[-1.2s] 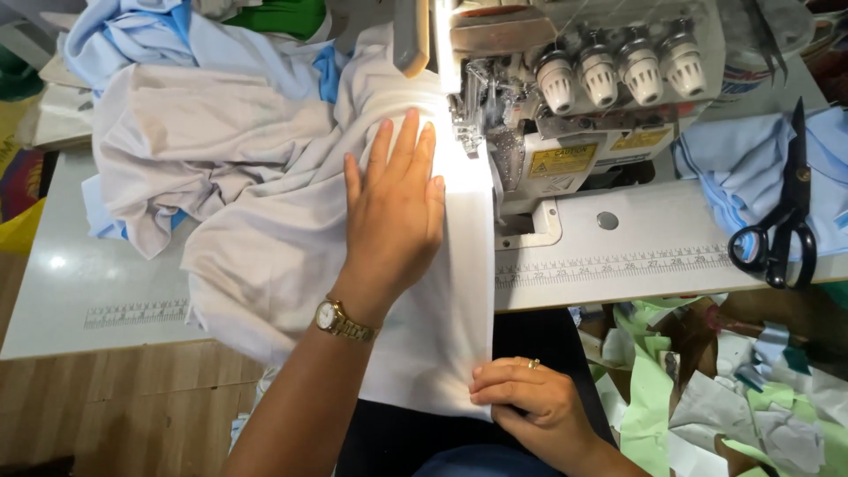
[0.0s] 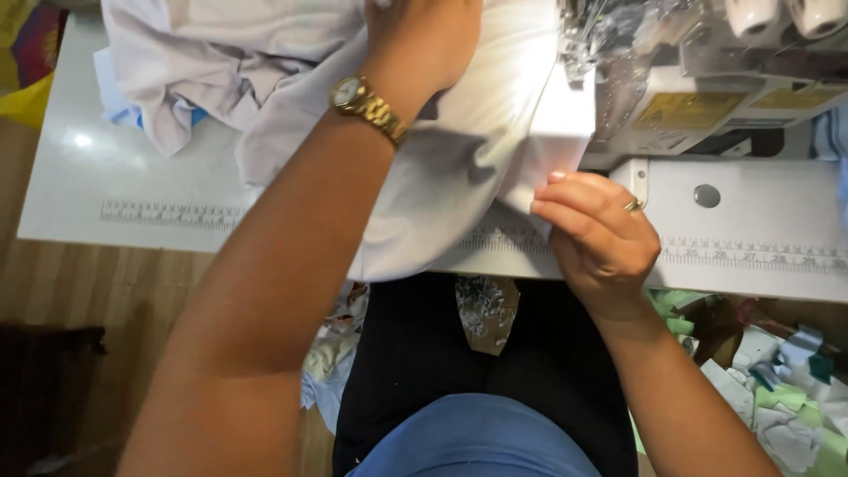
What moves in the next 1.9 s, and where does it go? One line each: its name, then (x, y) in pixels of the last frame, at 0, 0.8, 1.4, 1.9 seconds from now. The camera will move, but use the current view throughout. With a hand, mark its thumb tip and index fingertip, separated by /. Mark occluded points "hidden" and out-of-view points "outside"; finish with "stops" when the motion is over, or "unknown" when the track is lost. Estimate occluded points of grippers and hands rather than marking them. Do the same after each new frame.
white fabric garment: (384, 113) (369, 95) (358, 105) (334, 63)
left hand: outside (250, 129)/(227, 62) (527, 111)/(530, 39) outside
right hand: (552, 207)/(535, 207) (545, 212)/(532, 215) (565, 223)/(546, 227) (619, 189)/(618, 188)

